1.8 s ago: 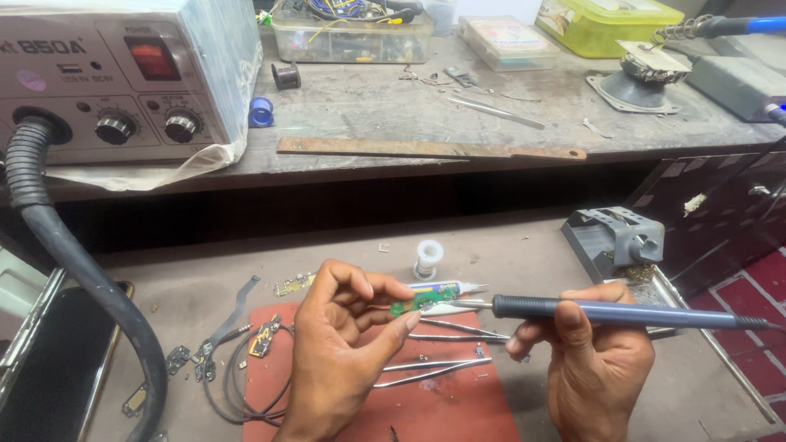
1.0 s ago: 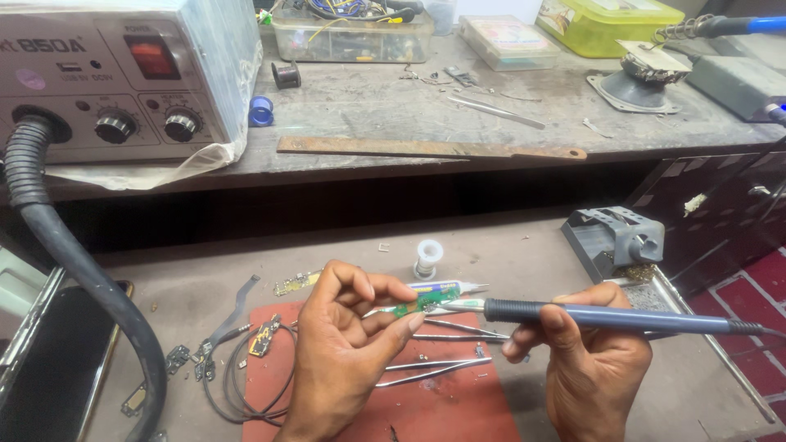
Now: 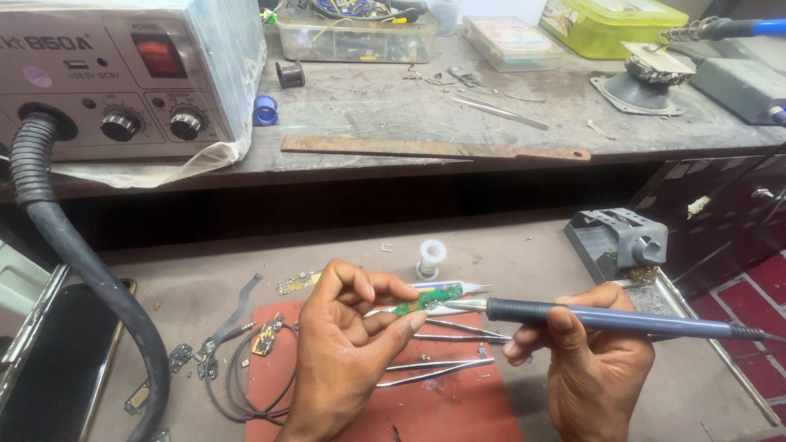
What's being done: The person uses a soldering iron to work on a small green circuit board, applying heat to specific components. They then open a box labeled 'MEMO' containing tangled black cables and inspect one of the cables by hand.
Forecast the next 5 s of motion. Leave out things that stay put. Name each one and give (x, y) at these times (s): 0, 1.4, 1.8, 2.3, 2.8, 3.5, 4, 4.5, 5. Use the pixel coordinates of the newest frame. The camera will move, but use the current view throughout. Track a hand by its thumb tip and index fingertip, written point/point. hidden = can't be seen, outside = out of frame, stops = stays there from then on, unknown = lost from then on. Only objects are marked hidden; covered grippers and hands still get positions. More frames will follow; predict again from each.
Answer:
left hand: (413, 318)/(371, 298) (420, 318)/(423, 303) (421, 321)/(424, 309) (421, 320)/(424, 306) (427, 325)/(419, 307) (432, 326)/(420, 320) (433, 327)/(419, 328) stops
right hand: (561, 306)/(564, 313) (561, 309)/(565, 312) (562, 309)/(567, 312) (565, 309)/(568, 317) (562, 310)/(567, 317) (551, 311)/(560, 315) (546, 307)/(556, 316) (545, 309)/(559, 319) (552, 309)/(563, 317)

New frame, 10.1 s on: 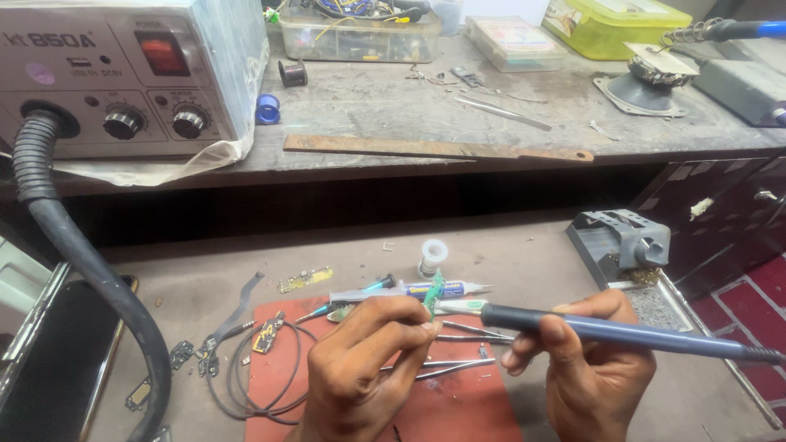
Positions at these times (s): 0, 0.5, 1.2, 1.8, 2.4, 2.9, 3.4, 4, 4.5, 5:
left hand: (438, 330)/(427, 329) (438, 330)/(429, 330) (437, 331)/(427, 331) (438, 330)/(429, 333) (439, 329)/(429, 331) (438, 330)/(428, 331) (432, 323)/(424, 314) (416, 306)/(417, 305) (424, 315)/(424, 310) (428, 318)/(430, 311)
right hand: (551, 314)/(561, 321) (552, 310)/(563, 319) (549, 312)/(560, 320) (547, 313)/(560, 319) (558, 309)/(566, 320) (555, 309)/(564, 319) (568, 308)/(576, 319) (558, 307)/(567, 317) (547, 308)/(560, 317) (545, 309)/(560, 316)

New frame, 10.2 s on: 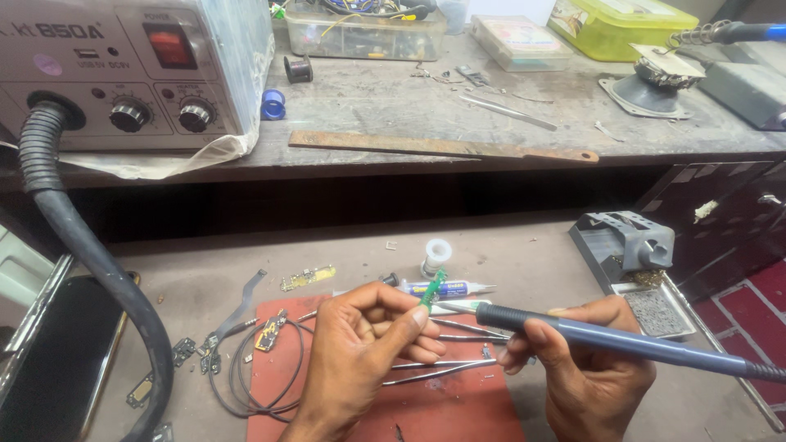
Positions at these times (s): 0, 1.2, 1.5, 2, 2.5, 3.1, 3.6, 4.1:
blue soldering iron: (599, 338) (610, 342) stops
right hand: (539, 314)/(558, 320) (555, 314)/(570, 320) (555, 315)/(570, 320) (557, 315)/(571, 323) (562, 314)/(575, 321) (561, 312)/(575, 320) (554, 310)/(573, 319) (550, 313)/(570, 318)

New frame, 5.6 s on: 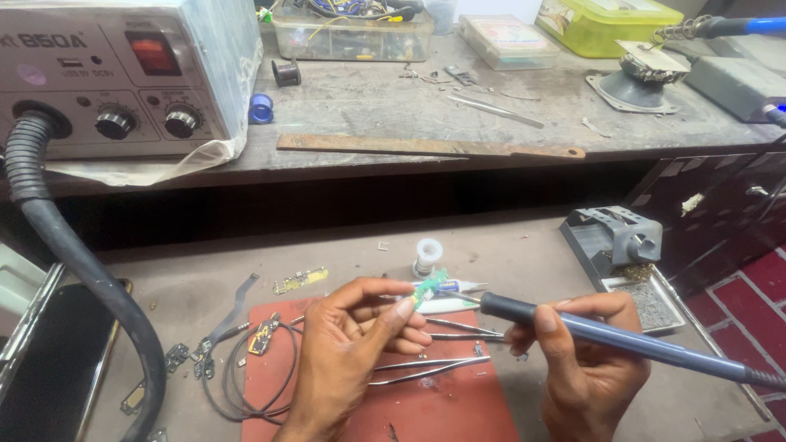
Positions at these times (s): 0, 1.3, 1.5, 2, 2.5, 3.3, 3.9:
small green circuit board: (429, 287) (416, 299) (436, 307) (429, 309) (434, 305) (432, 301) hidden
left hand: (406, 304)/(417, 289) (406, 307)/(415, 308) (405, 304)/(414, 309) (399, 301)/(402, 313) (407, 307)/(413, 310) stops
right hand: (547, 306)/(560, 309) (554, 313)/(551, 296) (557, 311)/(554, 301) (563, 319)/(555, 319) (566, 328)/(560, 328) stops

